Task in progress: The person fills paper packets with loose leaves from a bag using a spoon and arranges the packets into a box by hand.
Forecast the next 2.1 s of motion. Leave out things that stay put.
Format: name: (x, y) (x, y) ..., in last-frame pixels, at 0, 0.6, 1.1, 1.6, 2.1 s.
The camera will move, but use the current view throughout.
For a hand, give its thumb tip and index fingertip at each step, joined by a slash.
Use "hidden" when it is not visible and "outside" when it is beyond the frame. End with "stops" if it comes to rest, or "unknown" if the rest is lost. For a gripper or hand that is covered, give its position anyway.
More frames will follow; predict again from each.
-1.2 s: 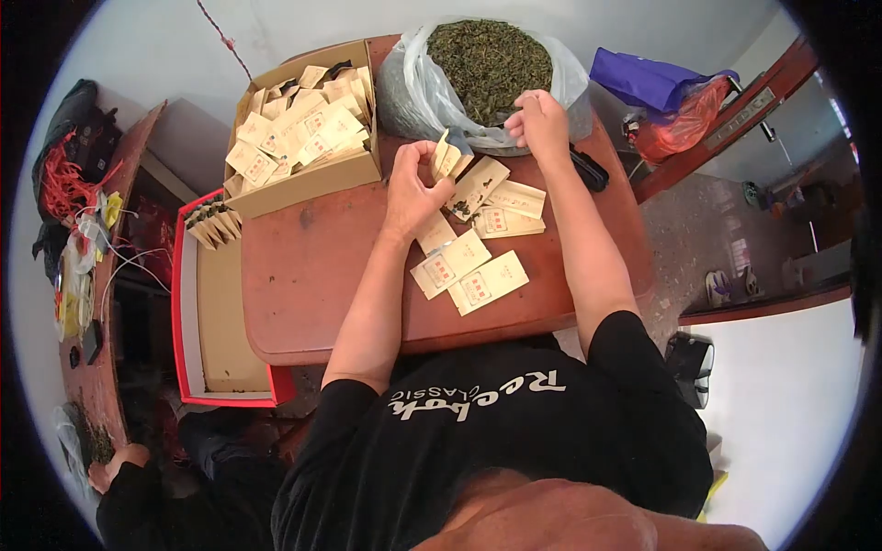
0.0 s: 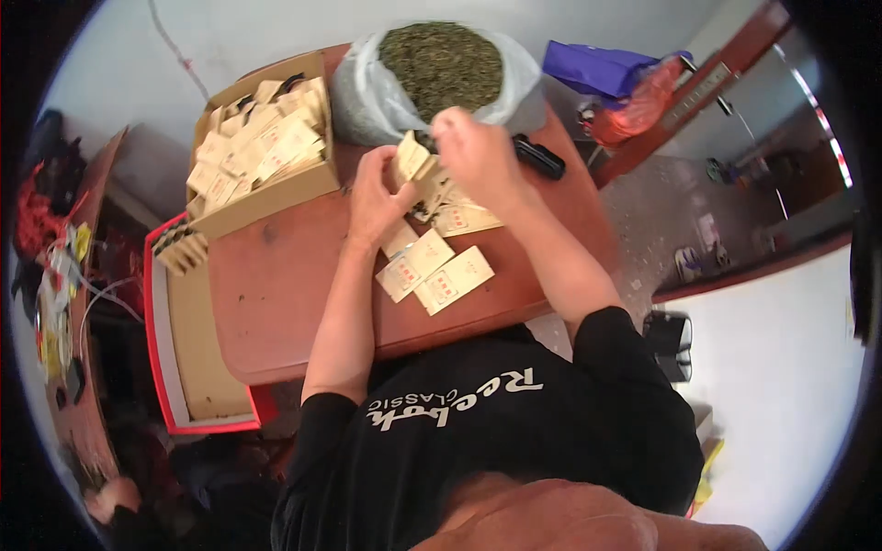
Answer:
metal spoon: (426, 141) (412, 139) (413, 54) (466, 83) (456, 110)
right hand: (438, 129)/(443, 129) (436, 165)/(424, 150) (437, 51)/(425, 42) (488, 78)/(478, 71) (481, 94)/(468, 98)

